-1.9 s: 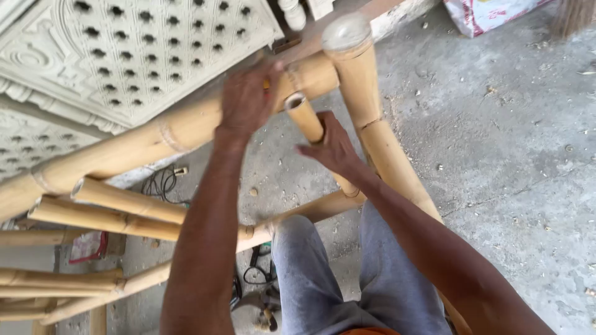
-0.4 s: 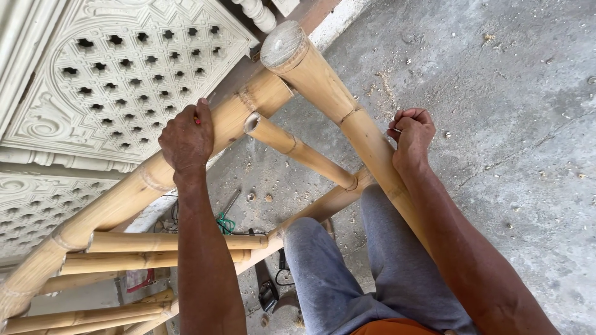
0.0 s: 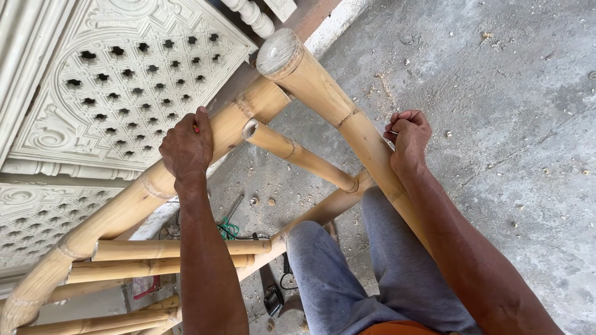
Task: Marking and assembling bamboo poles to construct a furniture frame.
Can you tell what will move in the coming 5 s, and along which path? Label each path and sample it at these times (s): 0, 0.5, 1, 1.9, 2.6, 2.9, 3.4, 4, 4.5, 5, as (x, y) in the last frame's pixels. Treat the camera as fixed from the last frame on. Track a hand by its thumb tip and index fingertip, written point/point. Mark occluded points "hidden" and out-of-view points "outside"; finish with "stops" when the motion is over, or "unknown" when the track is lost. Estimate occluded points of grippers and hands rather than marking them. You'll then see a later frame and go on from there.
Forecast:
yellow pencil: (196, 128) (196, 128) (197, 128) (198, 126) (189, 138) (177, 127) (163, 118) (156, 110) (165, 118) (208, 71)
left hand: (200, 108)/(202, 129) (201, 109)/(202, 130) (200, 108)/(202, 129) (201, 112)/(203, 130) (191, 118)/(192, 146) (187, 111)/(185, 134) (173, 109)/(172, 128) (167, 97)/(162, 114) (174, 104)/(172, 122) (217, 25)/(235, 68)
right hand: (395, 128)/(401, 116) (394, 129)/(398, 117) (392, 129)/(398, 118) (389, 131)/(390, 121) (410, 215)/(441, 181) (395, 209)/(427, 175) (433, 220)/(457, 213) (445, 141)/(461, 131) (487, 112)/(507, 109) outside

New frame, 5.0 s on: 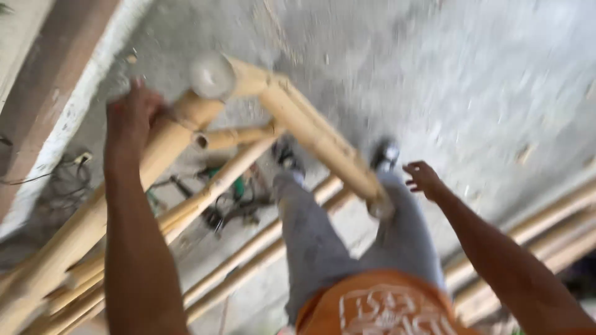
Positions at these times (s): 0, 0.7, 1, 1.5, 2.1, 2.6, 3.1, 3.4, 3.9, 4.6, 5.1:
yellow pencil: (138, 117) (193, 35) (197, 38) (204, 43) (211, 49) (215, 54) (211, 45) (209, 51) (211, 51) (315, 216) (352, 275)
bamboo furniture frame: (191, 209) (212, 192) (211, 194) (205, 202) (219, 187) (177, 216) (185, 212) (201, 265) stops
left hand: (138, 80)/(162, 104) (235, 39)/(236, 53) (234, 49)/(238, 61) (239, 39)/(237, 62) (221, 42)/(220, 61) (218, 38)/(221, 55) (219, 37)/(218, 46) (218, 47)/(215, 52) (217, 47)/(215, 52) (363, 235)/(357, 226) (347, 274)/(353, 274)
right hand: (401, 185)/(403, 184) (388, 189)/(372, 194) (385, 195)/(371, 199) (398, 197)/(380, 201) (390, 190)/(378, 193) (448, 157)/(450, 152) (488, 36)/(486, 32) (448, 83)/(445, 81) (459, 95)/(457, 93) (482, 99)/(478, 94) (421, 144)/(417, 131)

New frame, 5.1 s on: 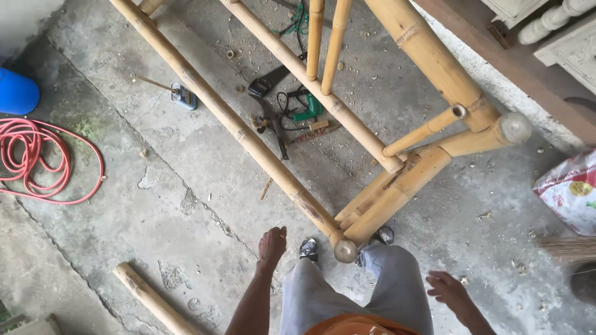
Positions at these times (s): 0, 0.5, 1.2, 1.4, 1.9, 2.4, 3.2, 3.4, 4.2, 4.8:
yellow pencil: (280, 233) (353, 229) (361, 212) (368, 219) outside outside (112, 186) (107, 171) (107, 186) (110, 167)
bamboo furniture frame: (317, 88) (317, 88) (356, 116) (343, 113) (295, 65) stops
blue can with stick: (184, 96) (184, 96) (184, 96) (184, 96) (184, 96) (184, 96) (184, 96) (184, 96) (185, 102) (175, 154)
left hand: (283, 227)/(279, 234) (366, 226)/(358, 224) (375, 217)/(367, 213) (374, 223)/(370, 218) outside outside (115, 194)/(117, 193) (108, 175)/(108, 174) (110, 188)/(110, 184) (111, 173)/(112, 176)
right hand: (430, 278)/(430, 274) (524, 147)/(540, 128) (496, 137)/(519, 117) (496, 136)/(520, 118) (446, 175)/(464, 162) (324, 250)/(329, 240) (165, 133)/(170, 135) (166, 114)/(178, 112) (177, 101)/(186, 96) (163, 154)/(182, 154)

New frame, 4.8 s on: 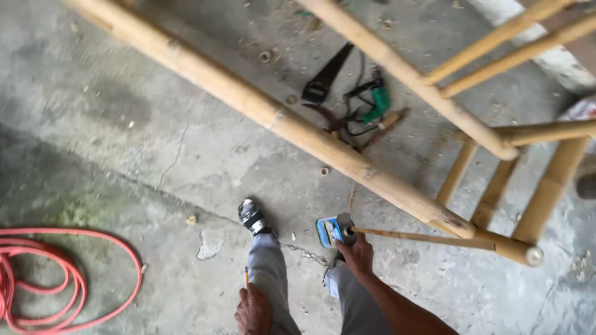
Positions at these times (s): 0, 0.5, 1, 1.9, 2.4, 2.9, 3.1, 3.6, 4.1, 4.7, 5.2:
yellow pencil: (247, 279) (318, 282) (380, 284) outside (563, 173) (545, 178) (538, 180) (522, 184) (544, 171) (574, 154) outside
blue can with stick: (335, 231) (483, 323) outside outside outside (558, 81) (545, 71) (535, 70) stops
right hand: (336, 241)/(352, 229) outside outside outside outside (568, 82)/(577, 72) (552, 74)/(560, 64) (543, 75)/(551, 64) (568, 122)/(562, 121) (590, 60)/(585, 60) outside

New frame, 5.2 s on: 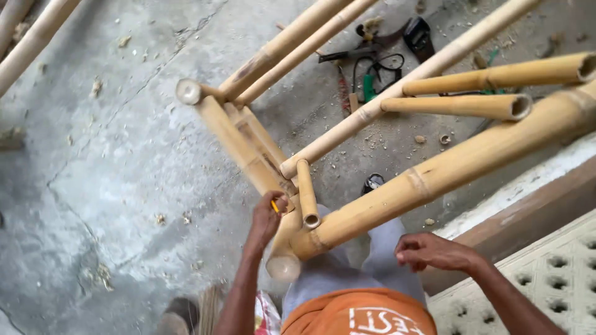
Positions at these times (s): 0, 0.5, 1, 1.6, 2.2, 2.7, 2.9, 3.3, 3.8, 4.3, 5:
yellow pencil: (276, 207) (280, 225) (240, 224) (286, 203) (259, 218) (267, 219) (266, 218) (268, 216) (269, 221) (267, 223) (260, 220)
left hand: (284, 198)/(284, 196) (284, 215)/(286, 213) (235, 209)/(252, 204) (290, 196)/(280, 185) (277, 199)/(278, 200) (292, 209)/(293, 208) (292, 208)/(295, 207) (294, 207)/(297, 208) (296, 213)/(298, 213) (292, 216)/(295, 216) (276, 208)/(277, 207)
right hand: (398, 246)/(399, 248) (296, 195)/(305, 197) (295, 179)/(299, 196) (293, 197)/(300, 202) (290, 192)/(297, 199) (290, 187)/(300, 198) stops

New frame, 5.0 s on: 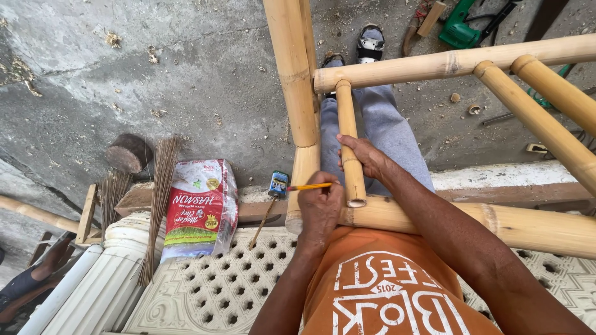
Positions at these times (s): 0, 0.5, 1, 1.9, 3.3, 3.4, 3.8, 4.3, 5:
yellow pencil: (310, 187) (285, 205) (286, 207) (292, 198) (349, 151) (347, 149) (333, 151) (313, 133) hidden
short bamboo pole: (350, 144) (352, 144) (349, 144) (385, 93) (368, 97) (370, 97) (383, 92) (389, 95) (384, 92)
left hand: (335, 184)/(335, 181) (294, 185)/(292, 181) (293, 184)/(291, 180) (297, 176)/(299, 168) (368, 139)/(365, 159) (367, 135)/(366, 156) (356, 133)/(361, 155) (338, 112)/(345, 121) unknown
right hand: (338, 136)/(341, 145) (337, 140)/(339, 145) (337, 140)/(340, 146) (369, 104)/(373, 107) (357, 88)/(362, 97) (359, 89)/(363, 98) (373, 80)/(377, 89) (379, 83)/(385, 90) (373, 83)/(377, 91)

